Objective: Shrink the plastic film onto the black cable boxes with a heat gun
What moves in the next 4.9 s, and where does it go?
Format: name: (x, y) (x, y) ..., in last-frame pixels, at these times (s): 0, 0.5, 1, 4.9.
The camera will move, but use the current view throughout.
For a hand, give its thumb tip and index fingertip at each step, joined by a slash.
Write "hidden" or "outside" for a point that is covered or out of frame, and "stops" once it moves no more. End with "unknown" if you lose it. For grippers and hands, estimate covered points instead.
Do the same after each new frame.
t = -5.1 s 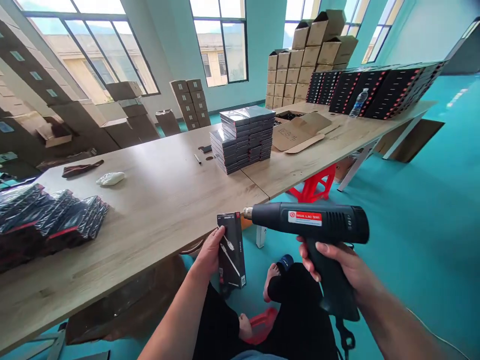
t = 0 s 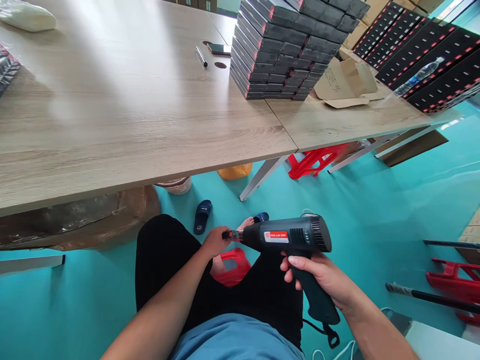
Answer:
black heat gun: (293, 238) (309, 247) (304, 255) (292, 249)
film-wrapped black cable box: (233, 236) (225, 233) (216, 229) (215, 234)
right hand: (286, 255)/(279, 256) (310, 264)/(299, 265) (304, 275)/(291, 275) (286, 271)/(275, 270)

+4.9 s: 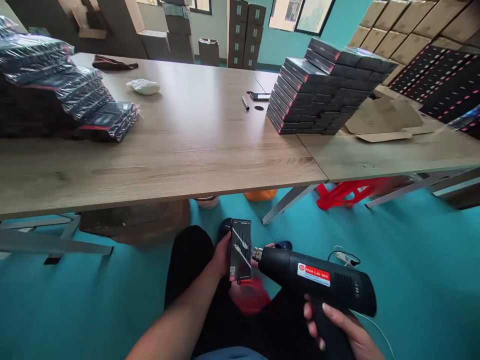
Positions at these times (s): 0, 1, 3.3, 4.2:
black heat gun: (323, 280) (310, 258) (365, 284) (318, 253)
film-wrapped black cable box: (241, 250) (246, 250) (251, 253) (250, 260)
left hand: (232, 230)/(247, 234) (238, 236)/(249, 239) (245, 235)/(262, 244) (247, 239)/(257, 249)
right hand: (316, 302)/(303, 300) (301, 273)/(293, 271) (365, 308)/(344, 299) (305, 267)/(298, 267)

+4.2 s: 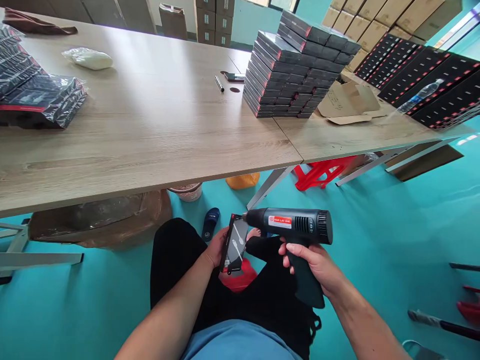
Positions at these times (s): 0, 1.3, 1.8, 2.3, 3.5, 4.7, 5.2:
black heat gun: (294, 227) (287, 228) (278, 247) (284, 253) (280, 272) hidden hidden
film-wrapped black cable box: (235, 244) hidden (234, 239) (232, 237) (228, 234) hidden hidden
right hand: (283, 241)/(277, 242) (281, 252)/(278, 257) (277, 274)/(280, 278) (284, 281)/(291, 288) (282, 295)/(283, 303) unknown

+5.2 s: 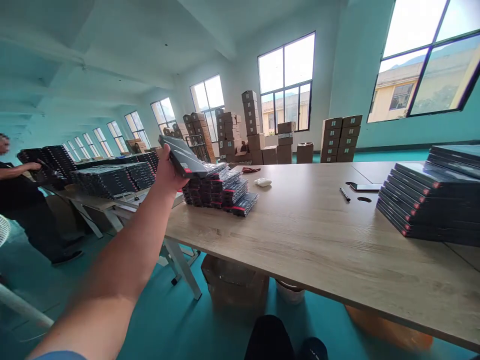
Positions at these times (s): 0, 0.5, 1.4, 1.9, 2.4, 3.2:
film-wrapped black cable box: (184, 158) outside outside outside outside outside
left hand: (166, 143)/(187, 145) outside outside outside outside outside

